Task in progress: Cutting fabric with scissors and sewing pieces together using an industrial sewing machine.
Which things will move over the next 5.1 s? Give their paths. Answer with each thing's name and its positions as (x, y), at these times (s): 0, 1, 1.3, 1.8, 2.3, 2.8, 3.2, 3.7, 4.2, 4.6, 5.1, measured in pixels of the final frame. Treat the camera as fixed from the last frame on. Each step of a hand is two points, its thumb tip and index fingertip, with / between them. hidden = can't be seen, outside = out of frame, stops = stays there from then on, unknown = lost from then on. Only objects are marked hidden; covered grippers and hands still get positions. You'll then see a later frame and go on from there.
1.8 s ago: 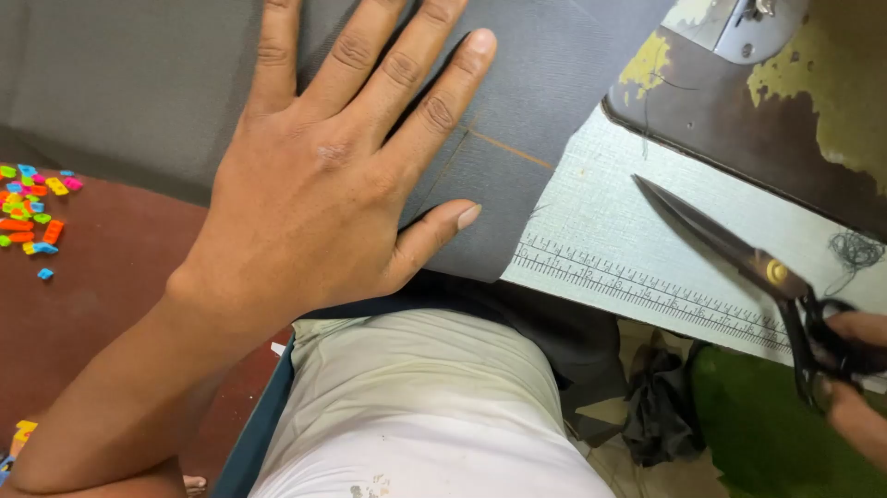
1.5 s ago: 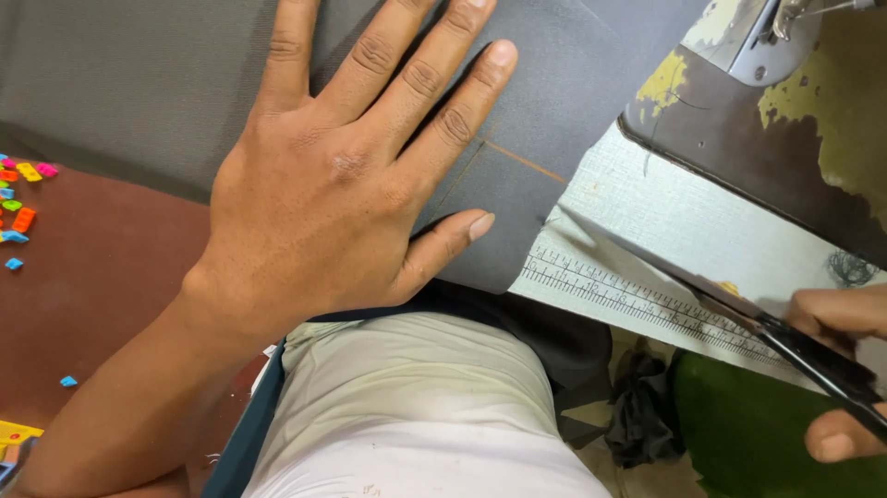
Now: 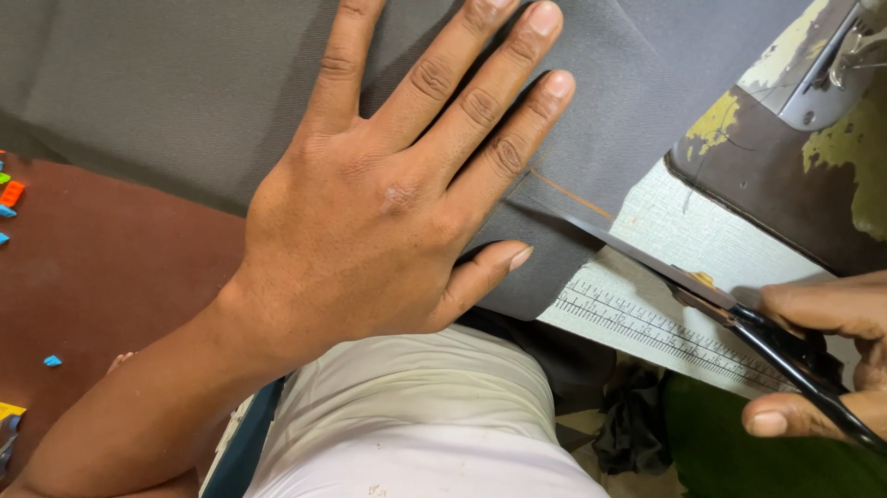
large black tailor's scissors: (704, 290) (685, 285) (683, 282) (682, 297) (684, 414) (622, 393) (632, 395) (616, 410) (619, 389) stops
large grey fabric garment panel: (333, 111) (333, 111) (333, 111) (288, 106) (310, 123) (329, 137) (344, 125) (364, 125) (360, 123) (377, 115) (374, 117)
left hand: (531, 251)/(566, 78) (525, 254)/(571, 45) (525, 252)/(570, 43) (459, 289)/(521, 174) unknown
right hand: (739, 425)/(742, 360) (704, 413)/(780, 368) (698, 401)/(727, 339) (696, 419)/(769, 389) outside outside/(635, 486) outside outside outside outside/(636, 491) (574, 496)/outside

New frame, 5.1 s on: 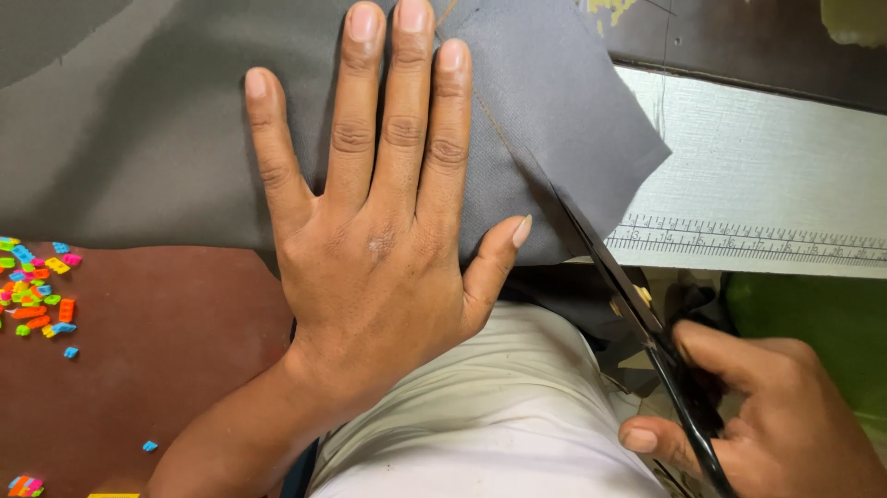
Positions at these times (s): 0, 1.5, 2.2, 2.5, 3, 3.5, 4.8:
large black tailor's scissors: (633, 302) (581, 224) (572, 192) (566, 183) (866, 156) outside hidden
large grey fabric garment panel: (277, 118) (193, 98) (180, 89) (178, 86) (41, 48) outside (211, 110)
left hand: (538, 202)/(456, 44) (461, 158)/(417, 102) (456, 150)/(412, 90) (458, 154)/(414, 79) unknown
right hand: (619, 426)/(715, 407) (581, 352)/(683, 347) (577, 328)/(683, 323) (566, 323)/(671, 315) (816, 289)/(840, 258) (740, 221)/(797, 117) outside/(881, 5)

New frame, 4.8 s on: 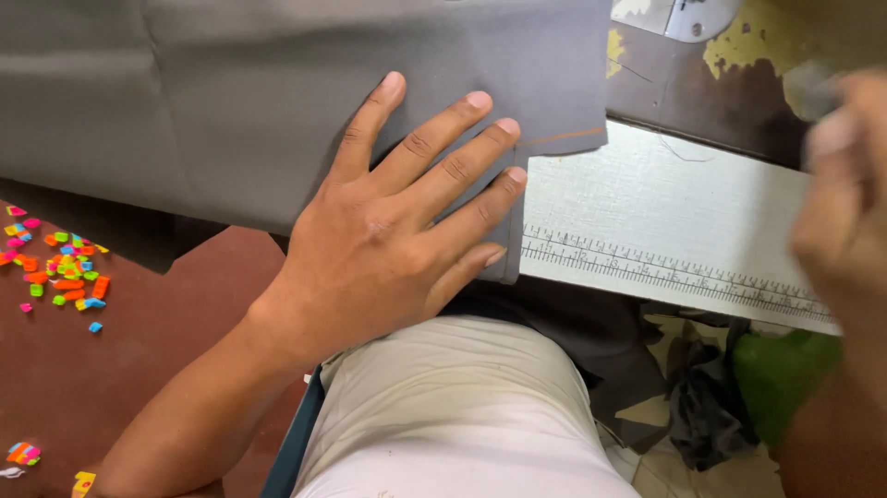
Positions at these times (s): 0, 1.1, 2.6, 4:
large grey fabric garment panel: (277, 118) (313, 123) (315, 111) (311, 98)
small metal thread snips: (818, 94) (518, 152) (524, 147) (526, 128)
left hand: (497, 233)/(512, 185) (466, 172)/(490, 171) (471, 176)/(490, 174) (502, 191)/(503, 165)
right hand: (838, 120)/(827, 90) (590, 167)/(587, 188) (602, 176)/(593, 218) (578, 166)/(609, 195)

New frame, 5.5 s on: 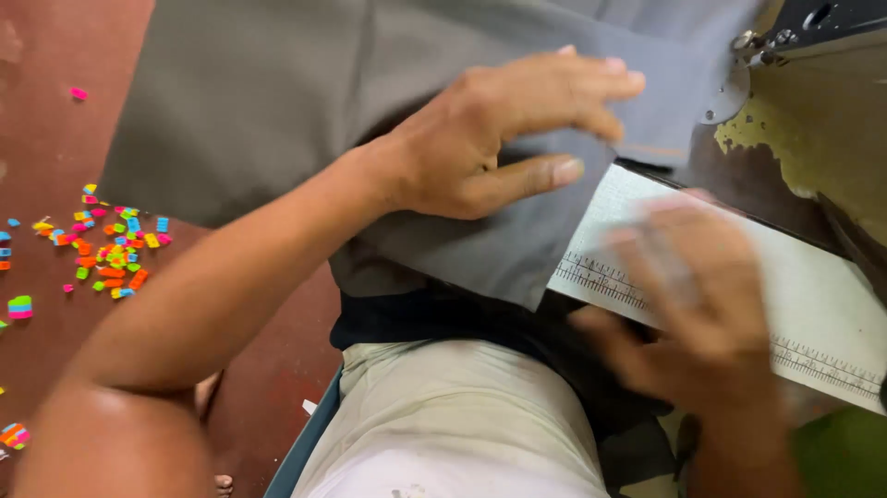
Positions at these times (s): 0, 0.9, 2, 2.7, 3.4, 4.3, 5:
large grey fabric garment panel: (402, 125) (285, 417) (507, 174) (533, 183) (533, 176) (560, 159) (550, 159)
left hand: (577, 168)/(614, 141) (108, 108)/(96, 101) (500, 163)/(558, 137) (667, 157)/(714, 130) (641, 216)/(695, 148) (654, 188)/(716, 118) (653, 177)/(712, 117)
right hand: (578, 312)/(613, 238) outside/(596, 469) (690, 333)/(695, 323) (672, 254)/(673, 207) (668, 227)/(702, 150) (687, 199)/(725, 123) (686, 198)/(724, 118)

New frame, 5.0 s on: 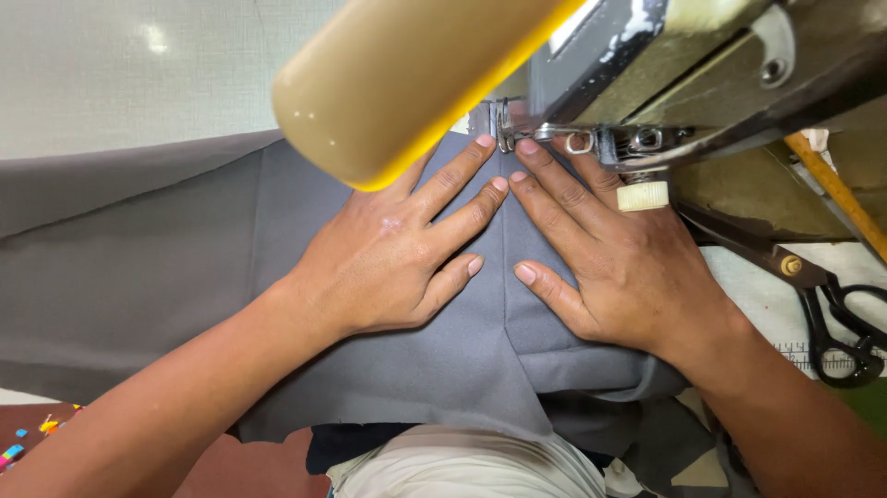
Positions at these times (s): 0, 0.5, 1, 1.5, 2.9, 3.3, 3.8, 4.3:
large grey fabric garment panel: (367, 284) (366, 282) (366, 282) (372, 279) (380, 237) (382, 238) (379, 242) (388, 228)
left hand: (477, 255)/(501, 183) (481, 252)/(500, 186) (487, 248)/(499, 175) (460, 272)/(506, 226) (508, 407)/(485, 293) (399, 207)/(374, 202) (497, 285)/(476, 269) (495, 237)/(462, 171)
right hand: (520, 260)/(515, 177) (518, 256)/(516, 173) (518, 245)/(516, 166) (522, 296)/(516, 205) (530, 273)/(512, 230) (526, 284)/(504, 240) (522, 294)/(502, 253) (525, 289)/(501, 244)

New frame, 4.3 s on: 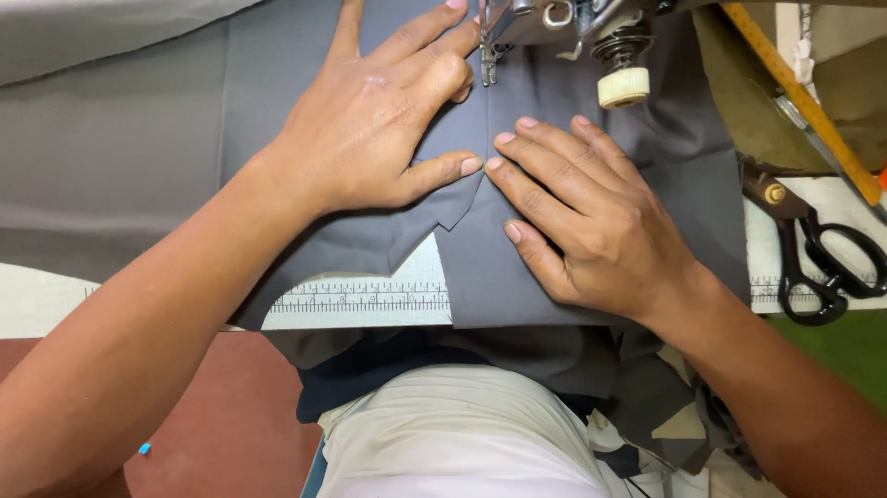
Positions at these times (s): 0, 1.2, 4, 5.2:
large grey fabric garment panel: (374, 152) (369, 142) (64, 143) (159, 258)
left hand: (483, 164)/(449, 95) (476, 156)/(441, 100) (201, 67)/outside (362, 309)/(308, 220)
right hand: (512, 214)/(488, 168) (513, 181)/(498, 133) (691, 416)/(673, 343) (267, 422)/(236, 360)

